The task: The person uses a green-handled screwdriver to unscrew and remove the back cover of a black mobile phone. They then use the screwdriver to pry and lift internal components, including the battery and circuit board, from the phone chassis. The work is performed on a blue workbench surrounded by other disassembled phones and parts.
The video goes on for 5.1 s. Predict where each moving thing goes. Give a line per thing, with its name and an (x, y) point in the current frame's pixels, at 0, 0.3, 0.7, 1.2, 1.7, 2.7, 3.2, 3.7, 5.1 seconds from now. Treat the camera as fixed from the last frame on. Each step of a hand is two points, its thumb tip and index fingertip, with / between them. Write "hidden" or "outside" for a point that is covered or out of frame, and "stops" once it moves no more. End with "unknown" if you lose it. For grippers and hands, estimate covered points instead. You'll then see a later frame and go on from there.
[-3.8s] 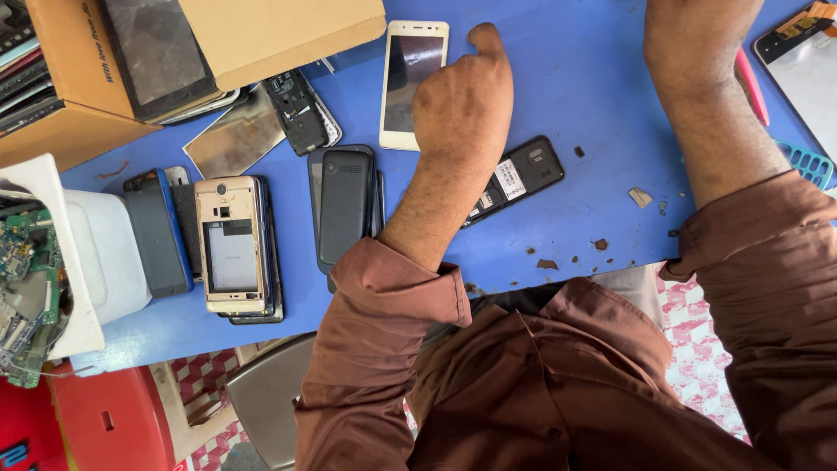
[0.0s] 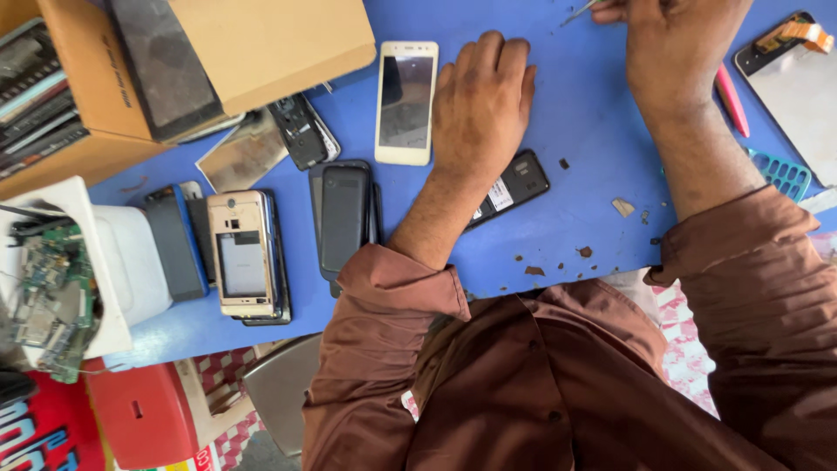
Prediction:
green-handled screwdriver: (588, 7) outside outside outside outside outside (613, 2) (563, 38) (623, 18)
left hand: (532, 73)/(519, 57) (530, 70)/(523, 51) (527, 63)/(525, 34) (528, 64)/(525, 37) (507, 61)/(512, 63) (547, 28)/(543, 35) (515, 127)/(503, 129) (498, 89)/(481, 75) (498, 92)/(495, 80)

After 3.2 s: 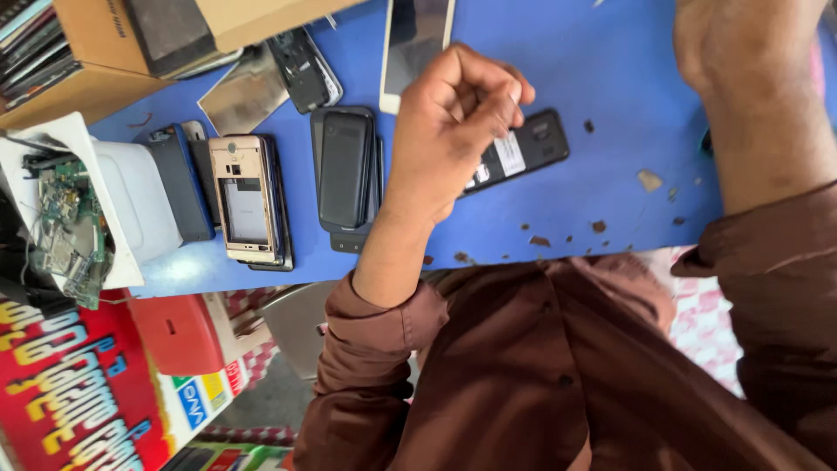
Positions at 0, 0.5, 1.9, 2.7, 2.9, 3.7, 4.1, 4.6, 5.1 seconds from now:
green-handled screwdriver: outside outside outside outside outside (592, 7) (580, 18) (574, 26) (567, 28)
left hand: (519, 93)/(504, 94) (505, 46)/(489, 29) (507, 48)/(505, 33) (500, 51)/(496, 41) (500, 52)/(495, 35) (526, 64)/(524, 33) (539, 70)/(534, 36) (533, 63)/(535, 27) (524, 56)/(532, 32)

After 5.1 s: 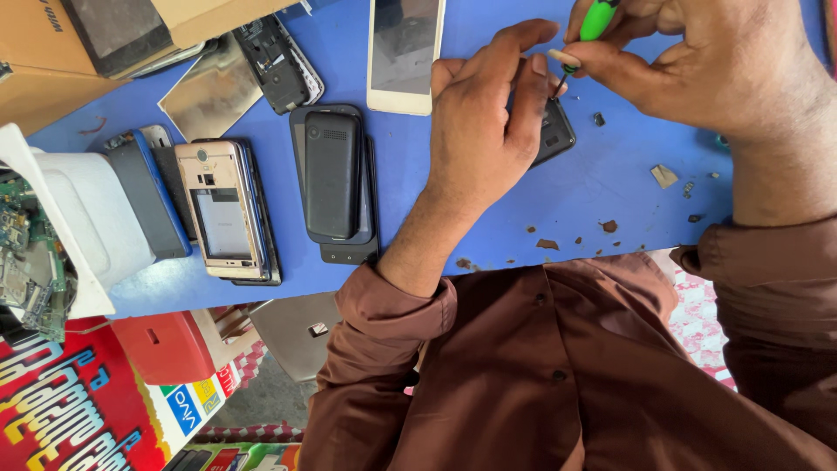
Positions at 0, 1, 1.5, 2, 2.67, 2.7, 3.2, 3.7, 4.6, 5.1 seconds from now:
green-handled screwdriver: (595, 24) (584, 35) (567, 63) (551, 101) (574, 63) (574, 64) (555, 95) (550, 99) (562, 62) (563, 70)
black phone with open back: (551, 136) (551, 136) (551, 136) (520, 156) (523, 151) stops
left hand: (543, 58)/(552, 28) (506, 49)/(506, 27) (459, 55)/(462, 41) (541, 181)/(523, 130) (541, 177)/(523, 127) stops
right hand: (577, 58)/(605, 29) (563, 73)/(582, 30) (551, 98)/(552, 47) (546, 110)/(546, 87) (567, 94)/(563, 44) (566, 99)/(564, 46) (560, 96)/(556, 77) (548, 101)/(538, 81) (554, 80)/(540, 43) (560, 75)/(560, 46)

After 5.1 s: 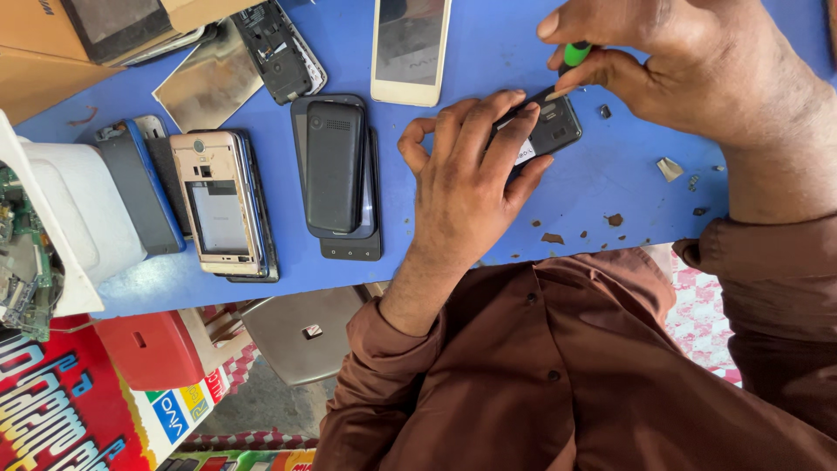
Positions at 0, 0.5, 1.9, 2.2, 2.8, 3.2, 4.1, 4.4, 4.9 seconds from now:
green-handled screwdriver: (575, 52) (583, 54) (583, 42) (571, 60) hidden hidden hidden hidden (567, 35)
black phone with open back: (531, 136) (533, 134) (531, 135) (530, 138) (533, 139) (531, 139) (531, 139) (531, 139) (513, 150)
left hand: (547, 163)/(530, 112) (549, 163)/(532, 112) (548, 163)/(530, 110) (548, 163)/(531, 109) (553, 163)/(533, 111) (559, 162)/(526, 112) (540, 158)/(506, 110) (534, 155)/(503, 112) (466, 197)/(435, 172)
right hand: (571, 59)/(575, 25) (580, 61)/(567, 30) (571, 54)/(576, 22) (559, 73)/(565, 38) unknown

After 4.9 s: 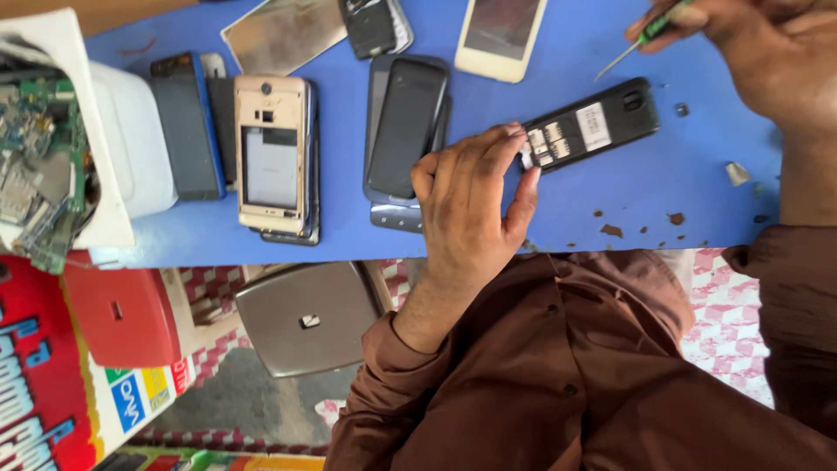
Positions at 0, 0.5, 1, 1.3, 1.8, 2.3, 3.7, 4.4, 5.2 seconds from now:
green-handled screwdriver: (658, 25) (622, 54) (577, 77) (578, 76) (574, 79) (582, 73) (547, 63) (580, 48) (592, 61)
black phone with open back: (587, 127) (570, 136) (581, 136) stops
left hand: (537, 166)/(518, 132) (539, 179)/(488, 137) (474, 201)/(446, 184) (473, 201)/(444, 184) (472, 201)/(444, 183) (476, 187)/(456, 171) (619, 370)/(628, 347) outside outside
right hand: (698, 19)/(696, 44) (611, 62)/(593, 72) (566, 95)/(556, 86) (564, 93)/(556, 85) (562, 92)/(560, 75) (564, 93)/(561, 86) (650, 52)/(622, 76) (616, 33)/(602, 70) (643, 59)/(622, 77)

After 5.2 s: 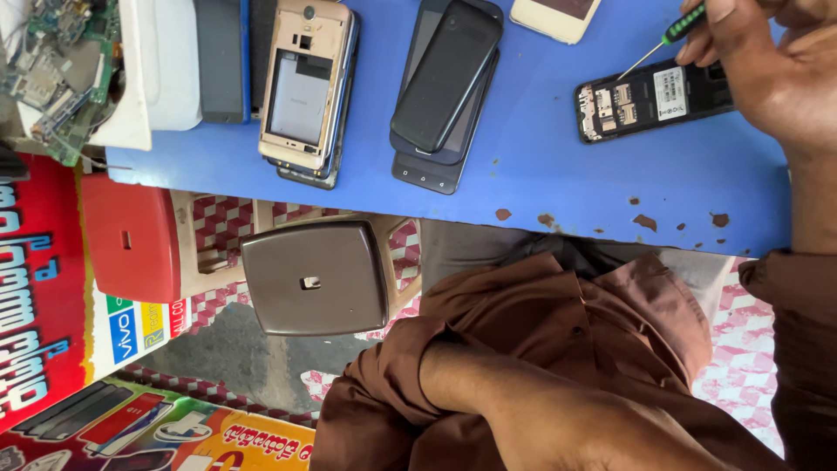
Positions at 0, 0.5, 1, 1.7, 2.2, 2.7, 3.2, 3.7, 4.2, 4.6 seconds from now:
green-handled screwdriver: (684, 24) (699, 30) (706, 39) (702, 34) (714, 7) (720, 7) (731, 15) (761, 7) outside outside
left hand: outside outside outside (620, 365)/(618, 350) (550, 99)/(565, 79) (552, 95)/(562, 87) (606, 91)/(591, 85) (592, 98)/(563, 84) (587, 91)/(557, 86) (587, 91)/(556, 88)
right hand: (744, 24)/(712, 47) (733, 10)/(712, 37) (744, 35)/(717, 50) (749, 39)/(719, 50) (780, 10)/(741, 46) (782, 8)/(741, 26) outside/(741, 27) (814, 12)/(760, 36) (787, 23)/(747, 43) (779, 23)/(741, 42)

